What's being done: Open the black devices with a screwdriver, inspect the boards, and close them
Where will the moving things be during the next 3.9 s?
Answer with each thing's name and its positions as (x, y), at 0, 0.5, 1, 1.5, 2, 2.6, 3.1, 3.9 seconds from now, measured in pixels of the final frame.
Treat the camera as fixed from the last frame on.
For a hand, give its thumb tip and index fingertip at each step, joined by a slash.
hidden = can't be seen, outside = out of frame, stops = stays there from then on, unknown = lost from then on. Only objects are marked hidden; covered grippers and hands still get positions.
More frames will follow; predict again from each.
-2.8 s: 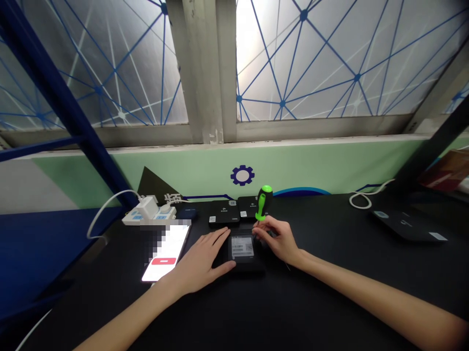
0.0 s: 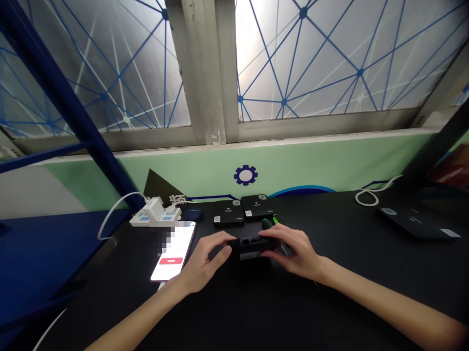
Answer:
black set-top box: (251, 247) (247, 258) (247, 253) (244, 252) (242, 261) (247, 254) (248, 254) (245, 221)
left hand: (234, 244)/(243, 241) (238, 291)/(242, 244) (238, 271)/(232, 259) (238, 266)/(245, 241) (238, 257)/(228, 240) (236, 253)/(226, 254) (224, 254)/(215, 267) (224, 259)/(217, 269)
right hand: (265, 252)/(259, 235) (273, 268)/(263, 257) (270, 240)/(268, 246) (270, 238)/(269, 245) (270, 239)/(270, 247) (269, 238)/(269, 246) (258, 276)/(249, 243) (249, 239)/(245, 213)

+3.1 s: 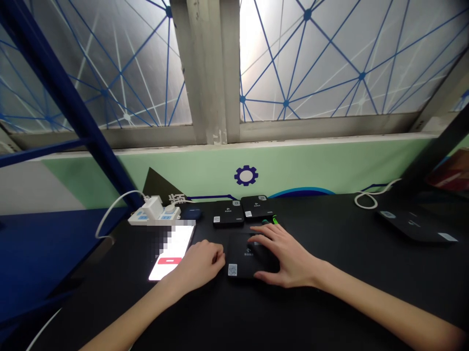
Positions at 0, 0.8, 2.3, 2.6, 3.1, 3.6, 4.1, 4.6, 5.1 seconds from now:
black set-top box: (248, 254) (246, 221) (228, 207) stops
black set-top box: (256, 207) (256, 207) (256, 207) (255, 204) (261, 217) (252, 257) (254, 258) (255, 261) (253, 265)
left hand: (224, 254)/(215, 267) (224, 260)/(217, 270) (224, 260)/(221, 268) (224, 260)/(221, 268) (225, 260)/(222, 268) (222, 252)/(222, 261) (233, 252)/(226, 255) (245, 276)/(235, 239) (243, 283)/(236, 242)
right hand: (258, 277)/(249, 244) (250, 239)/(246, 213) (254, 220)/(246, 197) (254, 217)/(247, 194) (260, 237)/(252, 202) (255, 287)/(242, 234) (260, 285)/(246, 233) (267, 262)/(258, 234) (264, 263)/(258, 238)

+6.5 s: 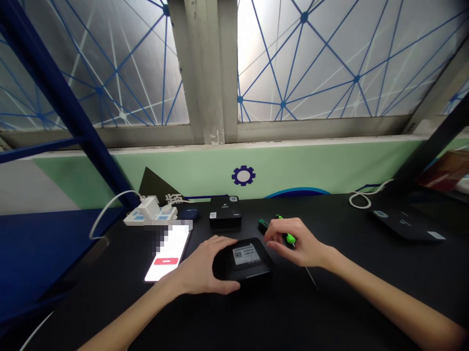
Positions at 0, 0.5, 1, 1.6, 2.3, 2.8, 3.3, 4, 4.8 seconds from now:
lime green and black screwdriver: (292, 241) (292, 242) (292, 242) (290, 237) (281, 206) (265, 219) stops
dark green and black screwdriver: (266, 229) (266, 229) (279, 240) (287, 268) stops
right hand: (269, 244)/(270, 246) (281, 223)/(295, 232) (294, 252)/(309, 259) (294, 244)/(303, 250) (277, 214)/(274, 220) (260, 228)/(260, 234) (256, 233)/(261, 236) stops

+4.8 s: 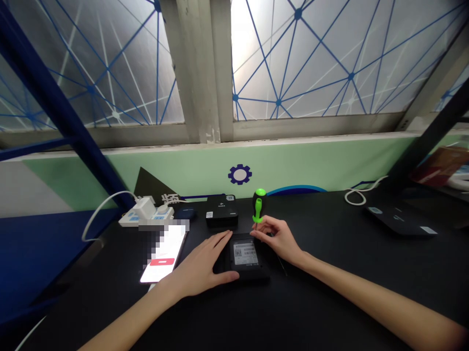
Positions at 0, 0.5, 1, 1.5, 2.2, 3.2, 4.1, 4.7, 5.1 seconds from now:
lime green and black screwdriver: (257, 218) (258, 217) (258, 217) (259, 218) (258, 219) (260, 215) (288, 241) (276, 241) (284, 235)
right hand: (251, 234)/(255, 233) (253, 230)/(253, 234) (253, 232)/(255, 234) (253, 233)/(257, 232) (252, 234)/(256, 233) (257, 229)/(253, 229) (269, 228)/(262, 239) (256, 236)/(255, 242) (265, 225)/(263, 237)

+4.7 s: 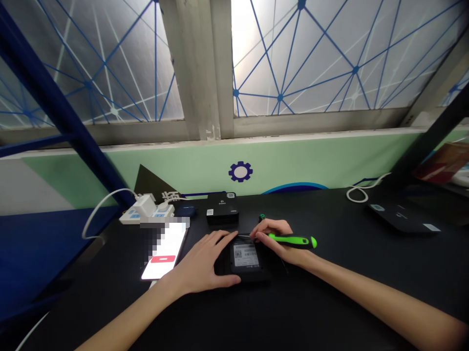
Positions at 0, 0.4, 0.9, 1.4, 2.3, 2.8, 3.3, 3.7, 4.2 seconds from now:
black set-top box: (248, 258) (247, 258) (245, 276) (243, 263) (244, 263) (249, 264) stops
lime green and black screwdriver: (277, 238) (286, 232) (296, 218) (287, 219) (279, 215) (274, 218) (265, 221) stops
left hand: (239, 281)/(240, 232) (241, 277)/(237, 228) (233, 258)/(209, 271) (229, 251)/(212, 276) (226, 249)/(211, 263) (230, 255)/(216, 265) stops
right hand: (257, 234)/(256, 239) (266, 222)/(264, 234) (288, 198)/(286, 202) (274, 211)/(273, 200) (282, 204)/(277, 197) (272, 211)/(268, 201) (258, 231)/(260, 220) (258, 231)/(265, 236) (259, 233)/(257, 238)

